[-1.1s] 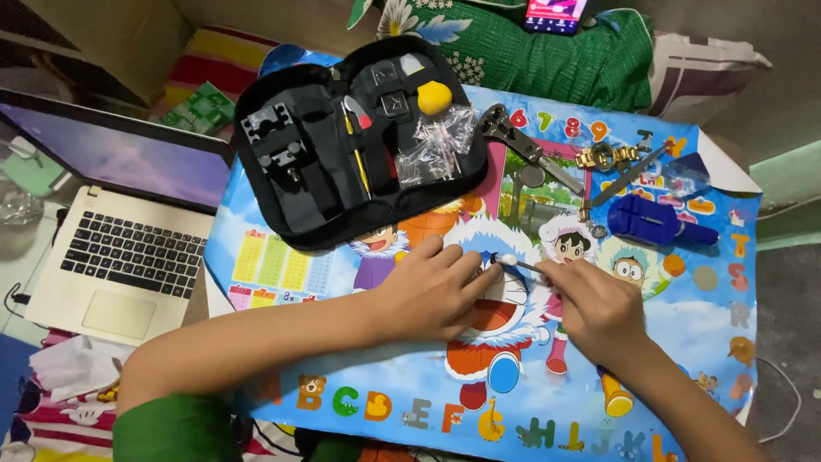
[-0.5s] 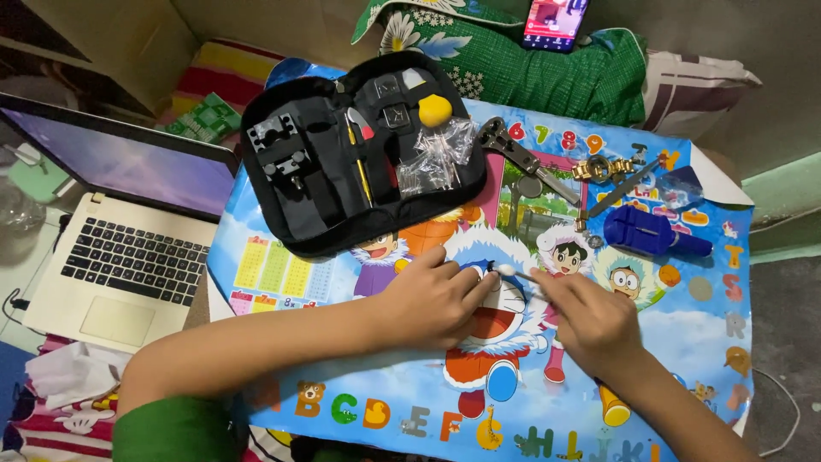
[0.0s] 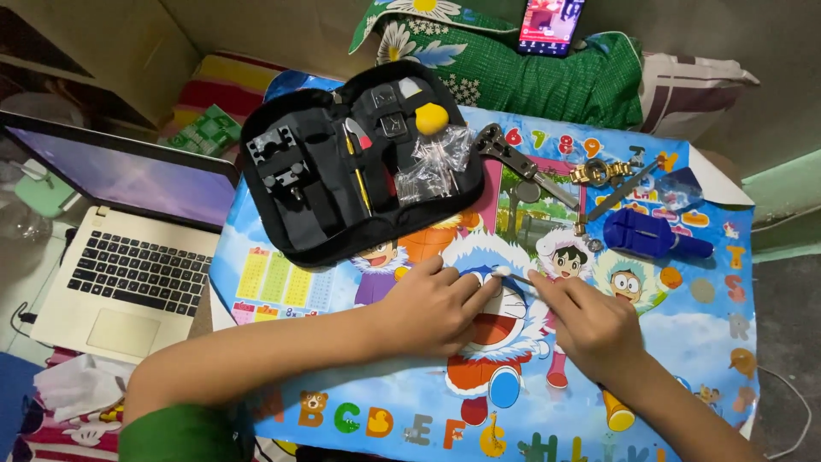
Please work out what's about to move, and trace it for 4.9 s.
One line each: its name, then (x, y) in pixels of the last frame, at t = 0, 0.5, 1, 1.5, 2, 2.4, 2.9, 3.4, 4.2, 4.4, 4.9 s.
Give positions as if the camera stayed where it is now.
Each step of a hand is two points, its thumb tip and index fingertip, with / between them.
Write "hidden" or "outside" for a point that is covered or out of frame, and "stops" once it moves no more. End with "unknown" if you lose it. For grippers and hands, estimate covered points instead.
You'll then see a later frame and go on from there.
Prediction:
right hand: (580, 293)/(533, 271) (556, 289)/(532, 272) (557, 288)/(540, 275) (588, 296)/(543, 270) (574, 291)/(541, 265) (565, 293)/(539, 272) (558, 288)/(539, 268) stops

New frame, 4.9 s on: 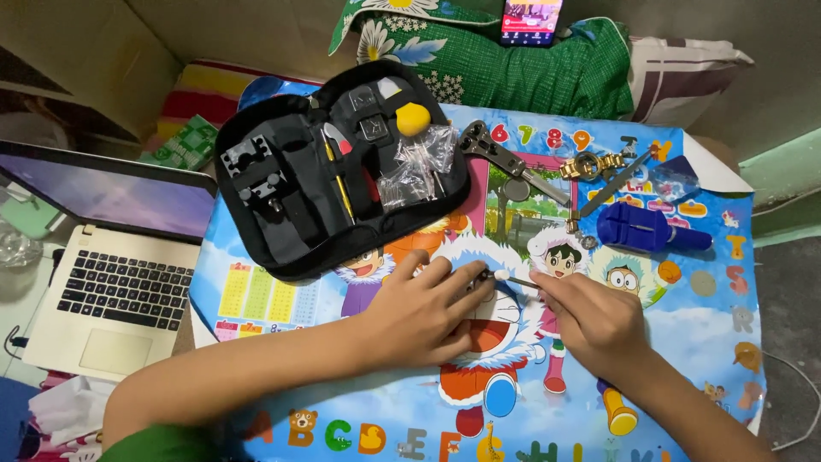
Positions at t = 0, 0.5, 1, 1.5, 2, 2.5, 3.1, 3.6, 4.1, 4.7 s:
left hand: (475, 332)/(491, 281) (471, 336)/(489, 286) (478, 336)/(486, 291) (476, 327)/(483, 292) (474, 325)/(485, 292) (474, 323)/(484, 292) (471, 319)/(482, 291) stops
right hand: (551, 290)/(535, 276) (544, 286)/(532, 275) (547, 287)/(533, 276) (549, 286)/(536, 277) (546, 289)/(534, 280) (546, 291)/(531, 281) (545, 294)/(529, 279) (560, 293)/(528, 277) stops

